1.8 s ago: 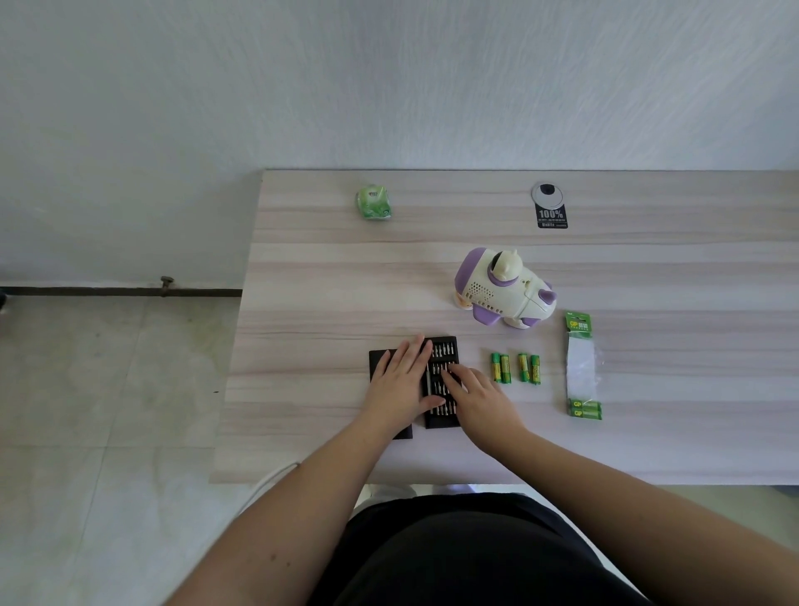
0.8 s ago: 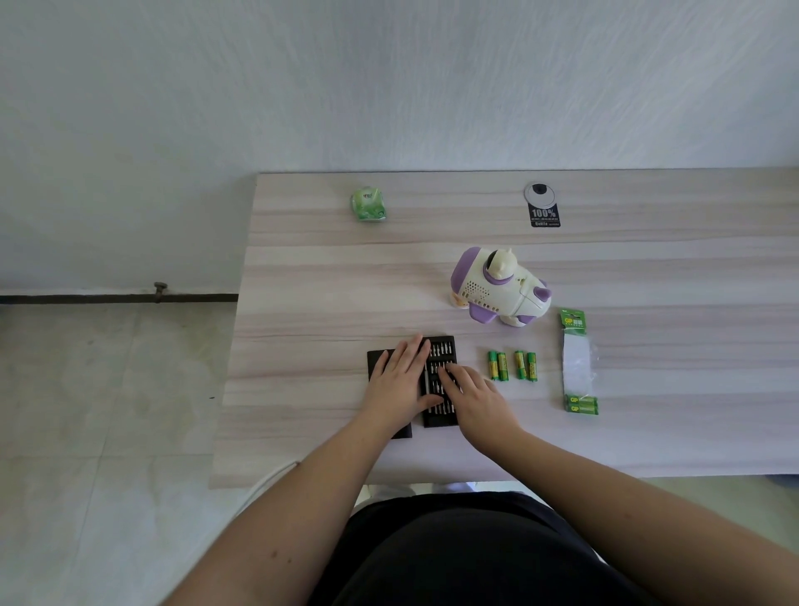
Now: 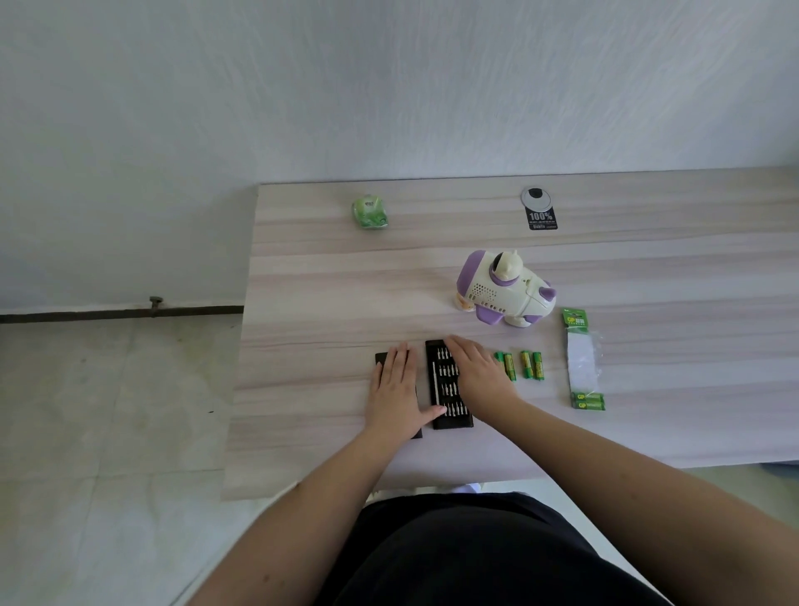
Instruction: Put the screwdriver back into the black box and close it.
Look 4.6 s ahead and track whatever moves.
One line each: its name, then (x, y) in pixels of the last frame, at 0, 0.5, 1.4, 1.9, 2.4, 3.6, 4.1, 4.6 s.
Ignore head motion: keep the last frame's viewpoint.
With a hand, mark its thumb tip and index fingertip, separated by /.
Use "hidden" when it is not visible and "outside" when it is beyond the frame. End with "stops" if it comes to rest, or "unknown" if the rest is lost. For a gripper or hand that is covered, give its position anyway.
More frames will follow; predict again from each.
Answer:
black case sleeve: (396, 395) (390, 386) (376, 385) (362, 389) (360, 403) (369, 404) (359, 404) (369, 404)
black screwdriver bit tray: (448, 384) (436, 388) (426, 390) (441, 390) stops
left hand: (443, 403)/(410, 343) (408, 382)/(393, 342) (388, 411)/(379, 358) (363, 408)/(354, 359) (356, 426)/(362, 377) (357, 427)/(367, 382) stops
right hand: (462, 371)/(449, 334) (450, 377)/(459, 344) (437, 381)/(453, 348) (462, 390)/(474, 363) stops

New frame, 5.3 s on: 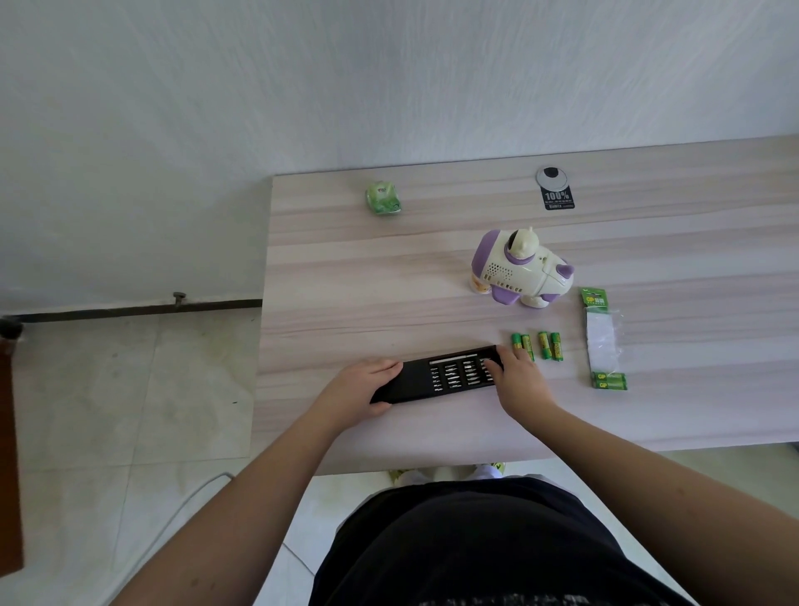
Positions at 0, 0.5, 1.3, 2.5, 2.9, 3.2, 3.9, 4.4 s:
black case sleeve: (392, 384) (405, 379) (417, 377) (414, 376) (417, 375) (422, 376) (444, 373) (456, 373)
black screwdriver bit tray: (458, 372) (460, 371) (463, 372) (463, 371) (464, 371) (467, 372) (492, 370) hidden
left hand: (388, 399)/(397, 357) (401, 393)/(411, 350) (401, 368)/(379, 336) (380, 381)/(367, 365) (386, 381)/(371, 365) (389, 382)/(376, 367) (398, 365)/(410, 362) (414, 364)/(428, 374)
right hand: (489, 358)/(495, 352) (500, 362)/(496, 349) (496, 364)/(498, 358) (515, 380)/(486, 360) (511, 380)/(482, 365) (514, 379)/(491, 360) (513, 385)/(487, 376) (494, 377)/(485, 371)

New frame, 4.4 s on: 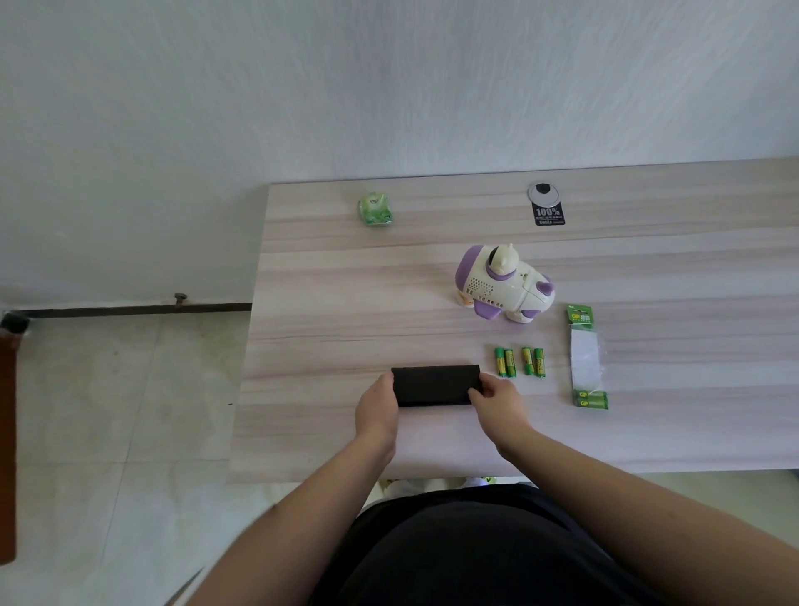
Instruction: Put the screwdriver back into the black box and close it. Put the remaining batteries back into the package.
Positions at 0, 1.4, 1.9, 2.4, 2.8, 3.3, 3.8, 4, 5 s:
black case sleeve: (436, 386) (420, 396) (420, 370) (436, 369) (483, 351) stops
green and clear battery package: (586, 357) (586, 357) (586, 357) (586, 357) (586, 357) (586, 357) (591, 354) (605, 333) (659, 224)
green and gold AA battery: (539, 361) (539, 361) (539, 361) (539, 360) (556, 359) (638, 371) (632, 365) (664, 346) (770, 266)
left hand: (392, 376)/(407, 386) (417, 399)/(408, 396) (423, 370)/(416, 364) (422, 369)/(402, 365) (483, 367)/(479, 371) (575, 380)/(572, 382) (593, 367)/(587, 378) (602, 345)/(607, 361) (655, 253)/(669, 255)
right hand: (474, 392)/(465, 385) (446, 367)/(454, 351) (529, 364)/(527, 366) (551, 368)/(552, 375) (558, 368)/(566, 373) (638, 377)/(636, 386) (634, 367)/(622, 367) (668, 347)/(652, 349) outside/(745, 265)

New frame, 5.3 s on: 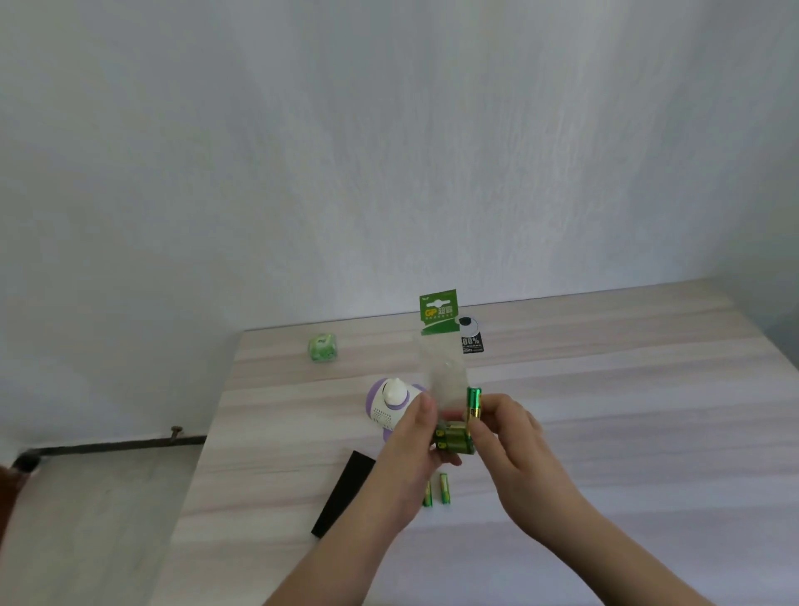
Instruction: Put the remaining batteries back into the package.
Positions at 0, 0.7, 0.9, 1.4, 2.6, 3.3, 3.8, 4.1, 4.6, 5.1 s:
green and clear battery package: (446, 372) (432, 374) (439, 382) (430, 386) (429, 399) (433, 396) (442, 395) (436, 400) (429, 397) (401, 400)
green and gold AA battery: (473, 409) (473, 375) (456, 390) (457, 401) (456, 421) (425, 421) (427, 423) (420, 426) (417, 428) (399, 432)
left hand: (434, 388)/(465, 402) (425, 386)/(431, 385) (417, 382)/(438, 385) (408, 383)/(423, 372) (406, 393)/(429, 399) (409, 402)/(433, 413) (421, 401)/(441, 415) (407, 388)/(441, 414) (393, 402)/(435, 414) (384, 416)/(411, 419)
right hand: (469, 417)/(454, 419) (468, 386)/(470, 361) (447, 392)/(456, 377) (450, 405)/(436, 398) (440, 430)/(436, 413) (424, 417)/(424, 402) (425, 424)/(417, 408) (424, 424)/(422, 424) (432, 414)/(416, 411) (477, 426)/(465, 418)

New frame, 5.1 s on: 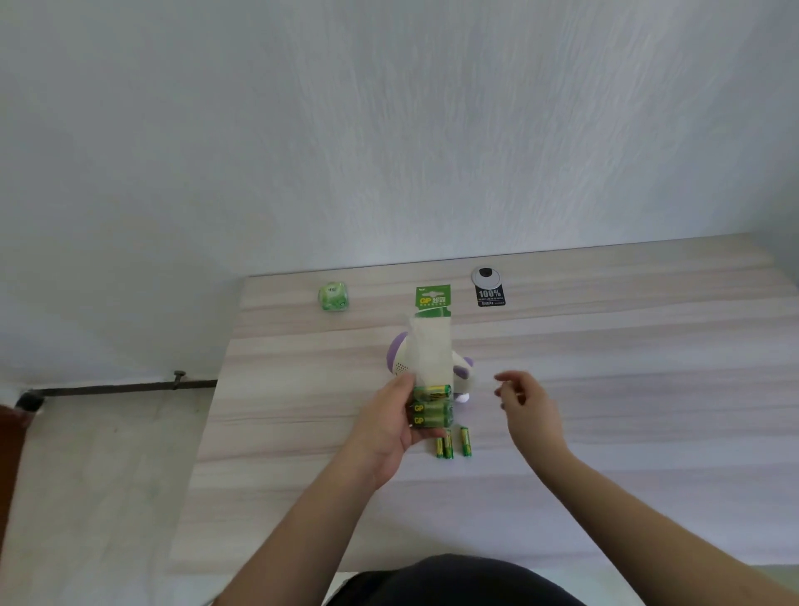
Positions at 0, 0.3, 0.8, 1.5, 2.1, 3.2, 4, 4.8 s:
green and clear battery package: (432, 357) (412, 358) (409, 352) (436, 353) (438, 360) (391, 370) (367, 366) (412, 362)
green and gold AA battery: (432, 391) (412, 390) (407, 389) (438, 393) (438, 400) (395, 408) (370, 406) (414, 403)
green and gold AA battery: (466, 441) (463, 437) (478, 420) (445, 368) (434, 389) (388, 399) (353, 396) (400, 396)
green and gold AA battery: (448, 445) (448, 445) (448, 445) (448, 445) (448, 445) (448, 445) (456, 422) (418, 365)
left hand: (415, 374)/(444, 378) (390, 375)/(416, 379) (396, 370)/(423, 373) (419, 374)/(438, 372) (416, 376)/(441, 380) (379, 391)/(398, 393) (351, 389)/(372, 391) (390, 379)/(414, 372)
right hand: (508, 384)/(495, 376) (459, 432)/(464, 424) (479, 423)/(483, 412) (447, 371)/(454, 357) (440, 382)/(436, 383) (455, 425)/(454, 415) (452, 429)/(455, 417) (420, 371)/(424, 356)

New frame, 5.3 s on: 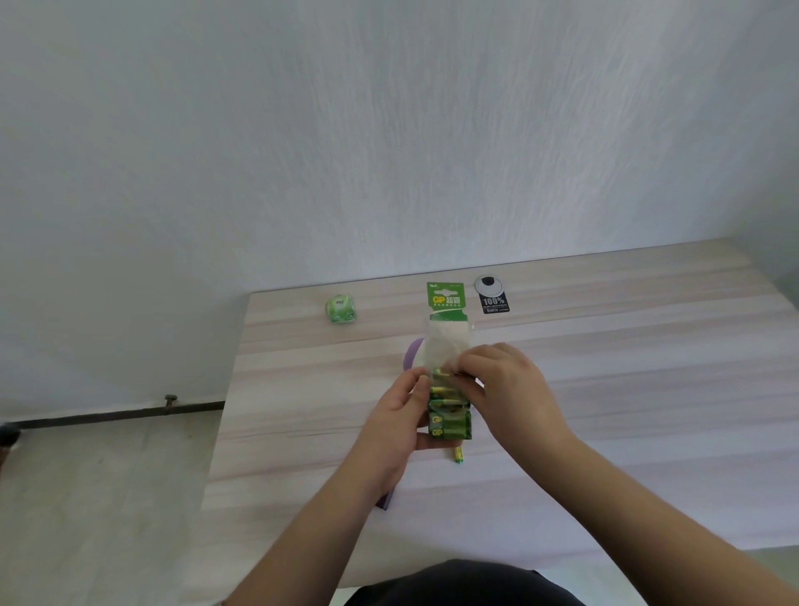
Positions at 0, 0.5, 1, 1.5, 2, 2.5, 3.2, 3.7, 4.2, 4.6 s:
green and clear battery package: (447, 357) (442, 360) (438, 364) (401, 372) (378, 382) (386, 374) (432, 361) (435, 366) stops
green and gold AA battery: (448, 402) (446, 405) (440, 408) (406, 410) (380, 422) (388, 414) (435, 406) (442, 409) (439, 407) hidden
green and gold AA battery: (447, 391) (446, 394) (440, 397) (406, 398) (380, 409) (388, 402) (436, 394) (442, 396) (439, 394) hidden
green and gold AA battery: (446, 377) (443, 382) (438, 384) (401, 387) (370, 398) (374, 390) (428, 383) (437, 383) (432, 380) hidden
green and gold AA battery: (458, 454) (458, 454) (458, 454) (458, 454) (457, 447) (426, 365) (430, 370) (440, 371) (435, 368) (433, 374)
left hand: (426, 377)/(445, 373) (427, 377)/(444, 379) (423, 380)/(437, 386) (385, 384)/(401, 387) (359, 395)/(376, 398) (369, 386)/(383, 388) (412, 375)/(428, 376) (422, 366)/(438, 375) (416, 362)/(436, 367) (417, 363)/(432, 364)
right hand: (449, 377)/(451, 377) (458, 387)/(446, 382) (446, 376)/(434, 368) (473, 424)/(468, 421) (459, 447)/(468, 447) (439, 374)/(434, 355) (458, 372)/(447, 364) (459, 370)/(447, 365) (451, 376)/(445, 365) (452, 385)/(445, 378)

